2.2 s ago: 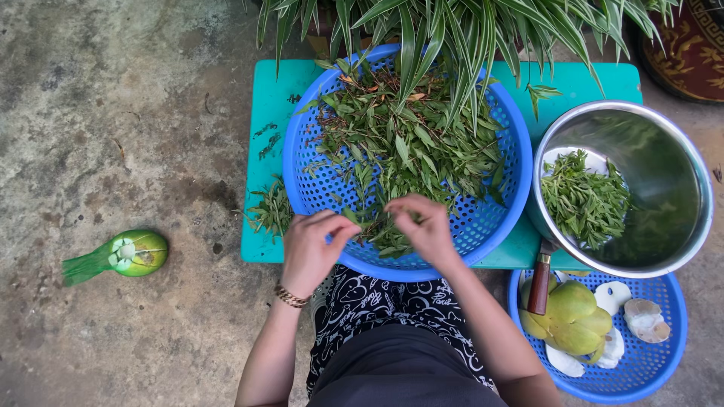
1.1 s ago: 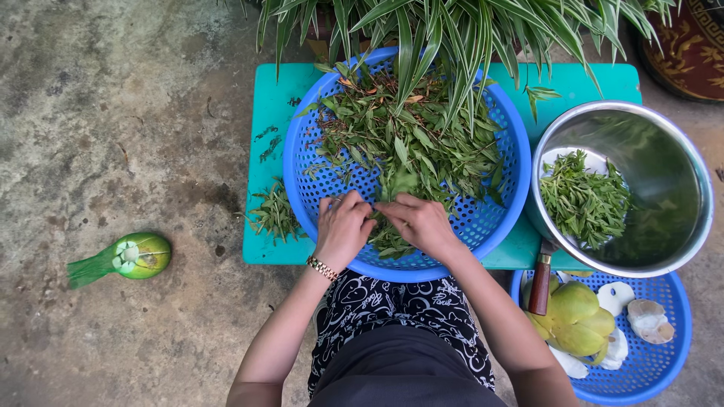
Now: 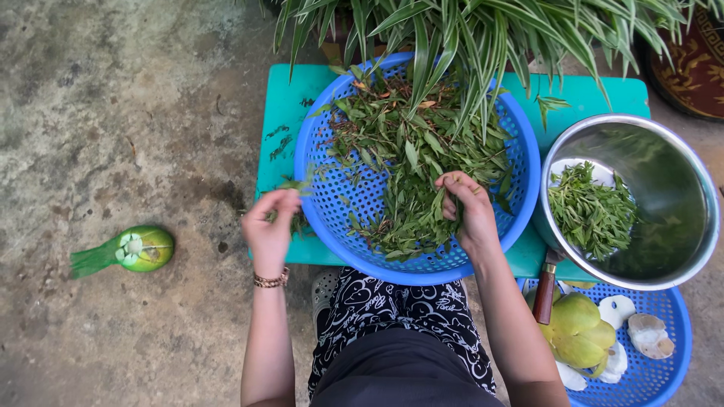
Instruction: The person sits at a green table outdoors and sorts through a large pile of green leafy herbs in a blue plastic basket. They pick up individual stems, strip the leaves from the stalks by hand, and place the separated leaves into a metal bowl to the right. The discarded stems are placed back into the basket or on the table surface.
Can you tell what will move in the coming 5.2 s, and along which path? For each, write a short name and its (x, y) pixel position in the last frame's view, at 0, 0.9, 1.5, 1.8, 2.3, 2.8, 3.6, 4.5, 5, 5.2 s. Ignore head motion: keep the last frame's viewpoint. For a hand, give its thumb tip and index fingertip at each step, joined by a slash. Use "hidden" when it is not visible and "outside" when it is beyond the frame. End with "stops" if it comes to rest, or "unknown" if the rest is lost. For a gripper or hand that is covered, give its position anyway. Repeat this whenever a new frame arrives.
handful of picked herb leaves: (454, 210) (480, 222) (467, 219) (476, 214) (491, 205) (459, 217) (497, 197) hidden hidden hidden
green herb sprig: hidden hidden hidden hidden (443, 178) (423, 203) (367, 178) hidden hidden hidden
left hand: (293, 197)/(292, 192) (390, 215)/(383, 213) (403, 220)/(403, 214) (422, 221)/(417, 216) (403, 197)/(400, 169) (410, 202)/(410, 185) (357, 189)/(353, 179) (357, 196)/(352, 182) (408, 209)/(402, 192) (394, 215)/(394, 207)
right hand: (449, 181)/(442, 185) (491, 186)/(479, 189) (441, 215)/(441, 206) (441, 221)/(431, 199) (470, 202)/(473, 196) (442, 220)/(441, 212) (495, 180)/(485, 177) (441, 191)/(430, 185) (439, 195)/(434, 186) (433, 194)/(427, 174)

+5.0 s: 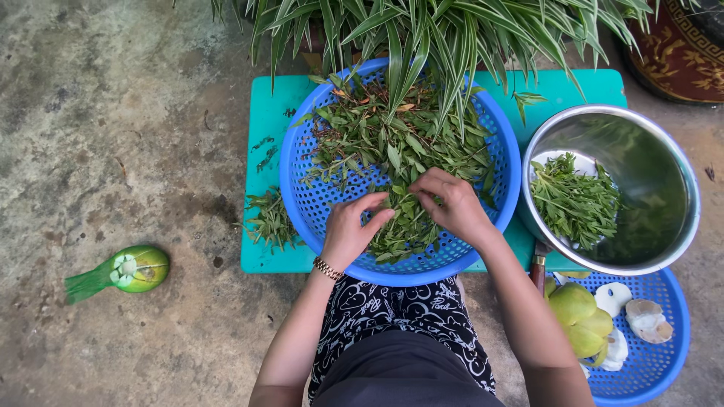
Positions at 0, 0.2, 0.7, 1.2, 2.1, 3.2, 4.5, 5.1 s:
green herb sprig: (398, 197) (389, 204) (337, 217) (284, 234) hidden hidden hidden hidden
green herb sprig: hidden hidden hidden hidden hidden hidden (407, 174) (404, 208)
left hand: (390, 214)/(384, 197) (378, 221)/(378, 213) (319, 240)/(313, 232) (274, 249)/(265, 243) (268, 220)/(260, 222) (363, 204)/(359, 199) (377, 208)/(373, 206) (387, 220)/(381, 215)
right hand: (419, 198)/(413, 189) (413, 197)/(404, 178) (371, 186)/(366, 166) (290, 215)/(281, 209) (365, 184)/(362, 182) (430, 218)/(428, 217) (442, 211)/(442, 207) (424, 214)/(416, 196)

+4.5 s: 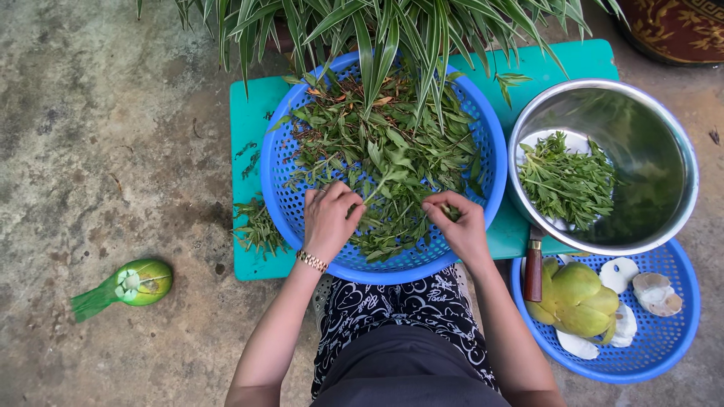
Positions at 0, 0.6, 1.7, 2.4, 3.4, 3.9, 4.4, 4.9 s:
green herb sprig: (388, 172) (385, 208) hidden hidden hidden hidden hidden hidden
small bunch of herb stems: hidden hidden (317, 187) (308, 186) (330, 198) (216, 210) hidden hidden
handful of picked herb leaves: hidden hidden hidden hidden hidden (398, 184) (382, 165) hidden
left hand: (361, 209)/(357, 208) (369, 221)/(363, 217) (308, 194)/(316, 195) (304, 189)/(304, 186) (310, 185)/(327, 178) (217, 211)/(224, 200) (278, 214)/(265, 199) (265, 217)/(257, 205)
right hand: (425, 207)/(425, 203) (406, 212)/(396, 195) (349, 230)/(347, 217) (380, 199)/(381, 199) (355, 225)/(350, 218) (375, 196)/(373, 196) (365, 170)/(365, 162) (336, 200)/(339, 194)

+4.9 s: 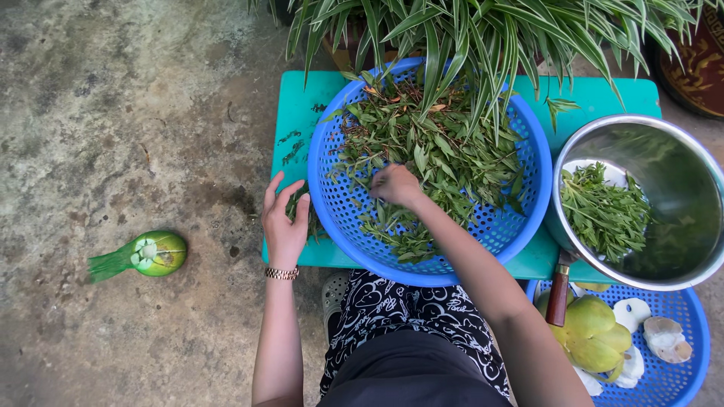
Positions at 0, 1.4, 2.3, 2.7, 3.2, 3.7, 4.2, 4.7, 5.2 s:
handful of picked herb leaves: hidden (410, 186) (416, 208) (417, 203) (419, 196) (421, 190) (483, 211) (477, 212) (523, 217)
left hand: (306, 197)/(299, 184) (323, 204)/(315, 184) (304, 198)/(302, 196) (301, 201)/(292, 191) (327, 199)/(318, 187) (358, 202)/(357, 192) (417, 209)/(415, 204) (424, 209)/(414, 209) (424, 204)/(414, 207)
right hand: (368, 194)/(371, 188) (395, 201)/(393, 196) (404, 182)/(403, 190) (389, 237)/(383, 219) (384, 215)/(385, 204) (406, 201)/(405, 200) (469, 172)/(467, 174) (461, 177)/(461, 180) (530, 169)/(528, 178)

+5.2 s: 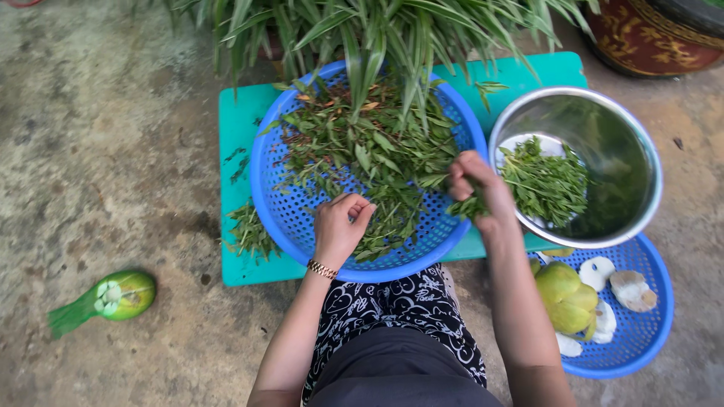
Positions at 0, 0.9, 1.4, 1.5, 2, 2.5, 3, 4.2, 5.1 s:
green herb sprig: hidden hidden hidden hidden (372, 210) (365, 216) (334, 223) hidden hidden
left hand: (373, 206)/(364, 210) (250, 217)/(244, 221) (325, 212)/(324, 205) (348, 213)/(344, 205) (356, 216)/(354, 215) (350, 222)/(347, 222) (317, 230)/(314, 231) (389, 226)/(381, 213) (330, 202)/(323, 187)
right hand: (465, 157)/(465, 166) (496, 178)/(490, 178) (449, 201)/(443, 202) (443, 205)/(438, 206) (391, 217)/(389, 206) (383, 222)/(379, 211) (381, 212)/(376, 213) (433, 197)/(424, 196) (412, 200)/(408, 200)

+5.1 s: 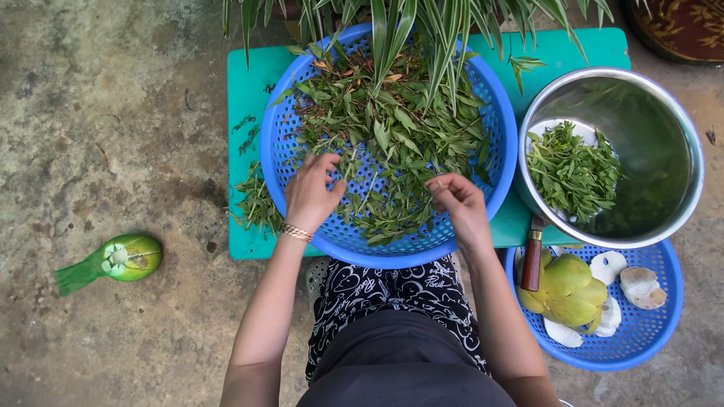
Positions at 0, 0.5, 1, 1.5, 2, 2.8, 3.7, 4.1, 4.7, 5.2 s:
green herb sprig: hidden hidden hidden hidden (387, 201) (342, 171) hidden hidden hidden hidden
handful of picked herb leaves: hidden hidden hidden (453, 190) (413, 202) (434, 192) (420, 199) (405, 201) (436, 200) (470, 207)
left hand: (345, 184)/(339, 168) (377, 213)/(370, 210) (379, 208)/(373, 206) (388, 229)/(379, 224) (372, 214)/(368, 213) (348, 177)/(347, 171) (362, 214)/(361, 215) (369, 218)/(371, 205) (335, 211)/(332, 202) (411, 202)/(402, 195)
right hand: (434, 187)/(429, 187) (432, 195)/(428, 196) (405, 197)/(400, 193) (449, 192)/(448, 186) (399, 203)/(393, 199) (437, 174)/(429, 178) (398, 198)/(392, 195) (385, 203)/(380, 201) (438, 179)/(433, 177) (470, 179)/(466, 181)

